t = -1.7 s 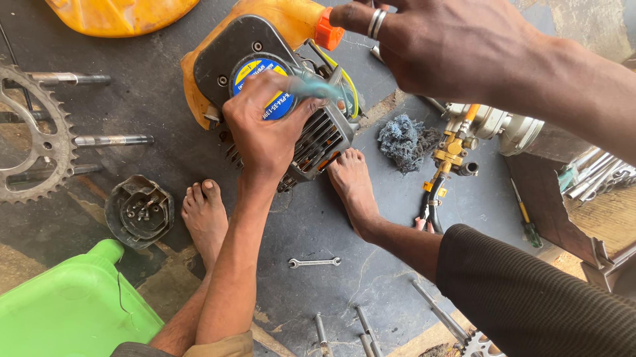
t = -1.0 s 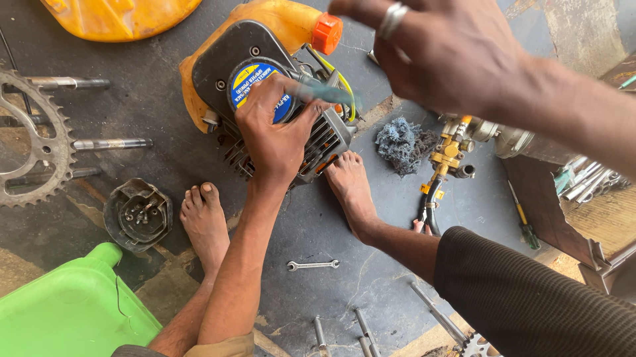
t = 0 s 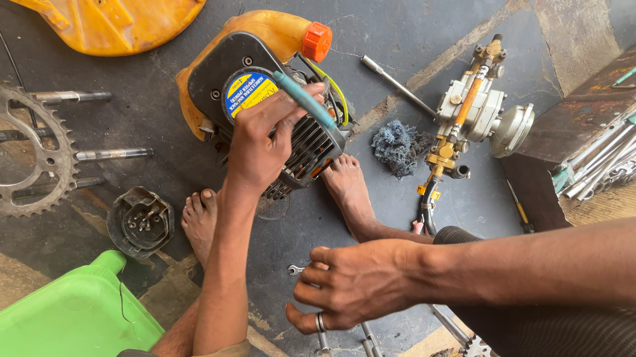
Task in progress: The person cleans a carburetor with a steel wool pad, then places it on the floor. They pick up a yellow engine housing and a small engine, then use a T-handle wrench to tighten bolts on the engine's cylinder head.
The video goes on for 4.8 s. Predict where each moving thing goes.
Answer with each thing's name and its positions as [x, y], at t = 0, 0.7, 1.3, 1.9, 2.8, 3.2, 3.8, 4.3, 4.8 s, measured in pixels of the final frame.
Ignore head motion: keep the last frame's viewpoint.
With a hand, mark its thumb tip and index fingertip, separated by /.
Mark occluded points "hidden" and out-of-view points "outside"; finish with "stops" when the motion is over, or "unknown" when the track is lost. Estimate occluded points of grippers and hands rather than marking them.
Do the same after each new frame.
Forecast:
teal T-handle wrench: [305, 100] [290, 125] [318, 100] [321, 83] [294, 86] [277, 58] [252, 10] [258, 72] hidden
left hand: [305, 104]/[314, 82] [315, 115]/[318, 97] [319, 107]/[315, 95] [310, 101]/[302, 85] [301, 112]/[296, 97] [229, 69]/[216, 47] [220, 61]/[212, 37] [222, 61]/[215, 38] [302, 99]/[214, 43]
right hand: [328, 311]/[294, 304] [330, 292]/[303, 277] [332, 286]/[307, 270] [317, 167]/[268, 142] [308, 93]/[279, 65] [290, 66]/[272, 42] [254, 15]/[244, 2] [288, 84]/[249, 79] [266, 61]/[230, 19]

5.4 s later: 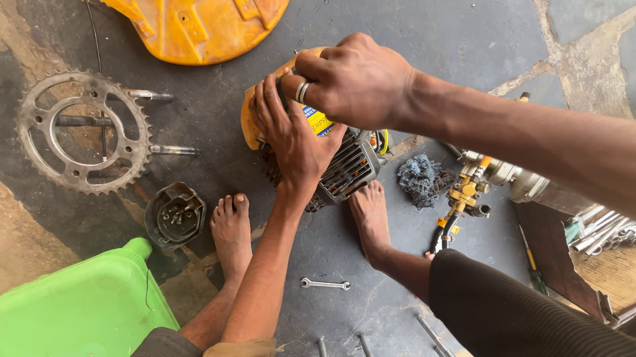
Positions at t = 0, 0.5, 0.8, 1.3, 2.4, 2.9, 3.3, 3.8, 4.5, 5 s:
teal T-handle wrench: hidden hidden hidden hidden hidden hidden hidden [374, 73] [395, 103] [385, 98]
small engine with orange fuel tank: [316, 129] [316, 123] [316, 116] [319, 105] [321, 119] [320, 119] [320, 120] [320, 120] [327, 128] [327, 128]
left hand: [351, 114]/[290, 73] [352, 119]/[290, 67] [356, 114]/[291, 60] [357, 102]/[291, 52] [364, 110]/[332, 43] [369, 100]/[329, 48] [371, 126]/[366, 62] [374, 124]/[382, 79] [379, 101]/[378, 92] [385, 106]/[380, 97]
right hand: [317, 95]/[300, 80] [327, 97]/[311, 85] [328, 94]/[320, 84] [329, 78]/[319, 66] [376, 44]/[362, 47] [349, 79]/[342, 67] [368, 82]/[389, 86] [410, 126]/[371, 115] [429, 132]/[416, 102] [412, 142]/[410, 120]

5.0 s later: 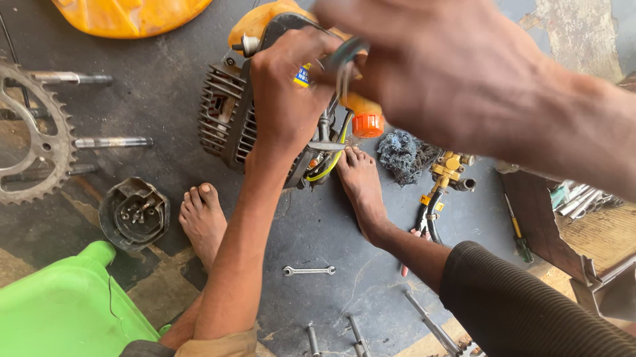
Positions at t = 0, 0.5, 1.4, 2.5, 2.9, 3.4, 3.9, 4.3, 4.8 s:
teal T-handle wrench: [346, 54] [354, 49] [358, 56] [357, 48] [351, 74] [348, 63] [346, 52] [344, 43] [343, 46]
left hand: [349, 65]/[343, 55] [334, 67]/[340, 49] [339, 73]/[344, 52] [349, 65]/[348, 51] [361, 61]/[358, 53] [361, 69]/[357, 51] [291, 116]/[285, 93] [360, 53]/[356, 55] [345, 59]/[355, 42]
right hand: [381, 106]/[376, 79] [379, 95]/[334, 53] [360, 86]/[326, 51] [371, 56]/[347, 30] [366, 80]/[335, 62] [353, 96]/[339, 53] unknown

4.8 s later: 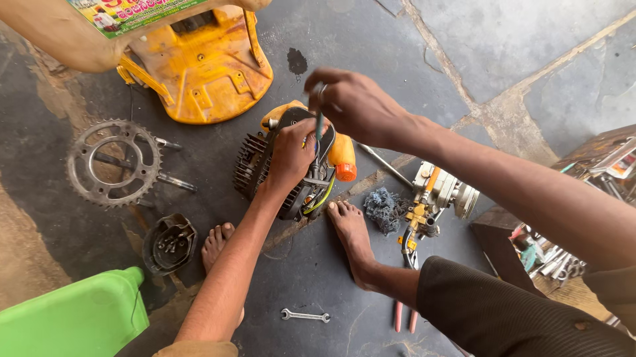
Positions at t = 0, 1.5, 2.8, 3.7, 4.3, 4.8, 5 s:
teal T-handle wrench: [319, 117] [323, 110] [320, 115] [302, 117] [264, 87] [231, 109] [235, 124]
left hand: [322, 127]/[329, 117] [322, 117]/[326, 110] [330, 122]/[323, 117] [312, 123]/[318, 112] [288, 97]/[285, 91] [240, 119]/[246, 119] [243, 137]/[248, 135]
right hand: [316, 107]/[312, 107] [342, 86]/[328, 71] [338, 132]/[328, 120] [300, 133]/[310, 125] [292, 133]/[298, 129] [296, 161]/[296, 161] [294, 169]/[296, 169]

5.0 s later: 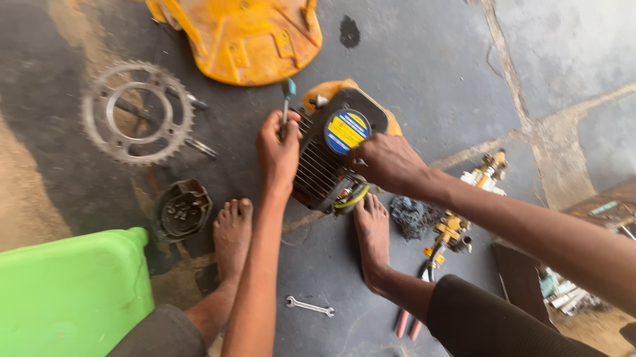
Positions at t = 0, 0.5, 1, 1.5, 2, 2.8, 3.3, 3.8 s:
teal T-handle wrench: [287, 100] [280, 136] [272, 142] [273, 144] [283, 132] [382, 130] [388, 132] [386, 141]
left hand: [294, 117]/[299, 115] [290, 154]/[291, 152] [284, 159]/[284, 160] [285, 162]/[284, 161] [285, 152]/[295, 148] [374, 148]/[375, 134] [366, 186]/[364, 184] [366, 189]/[362, 185]
right hand: [345, 164]/[344, 163] [349, 163]/[364, 172] [345, 159]/[357, 171] [343, 167]/[345, 169] [341, 166]/[337, 166] [387, 142]/[394, 136] [395, 142]/[400, 132] [393, 150]/[397, 137]

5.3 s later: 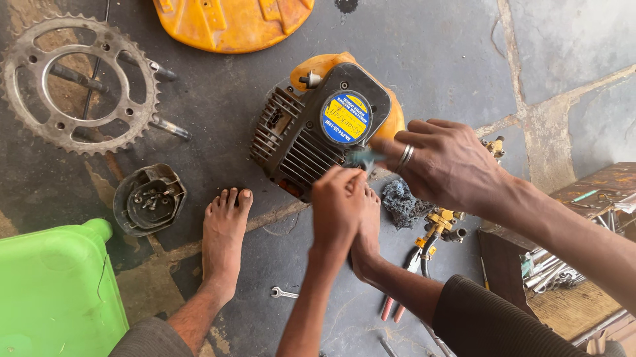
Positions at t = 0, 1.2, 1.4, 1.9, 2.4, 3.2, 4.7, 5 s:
teal T-handle wrench: [362, 159] [382, 153] [372, 153] [368, 158] [358, 163] [350, 131] [254, 117] [207, 170]
left hand: [361, 174]/[360, 170] [371, 158]/[374, 140] [349, 158]/[372, 140] [367, 159]/[366, 145] [348, 158]/[355, 149] [359, 148]/[354, 142] [293, 137]/[297, 126] [258, 179]/[266, 163]
right hand: [386, 160]/[376, 148] [372, 195]/[367, 173] [372, 192]/[364, 169] [371, 192]/[362, 169] [373, 194]/[367, 176] [374, 196]/[363, 168] [351, 148]/[346, 143] [310, 149]/[303, 167]

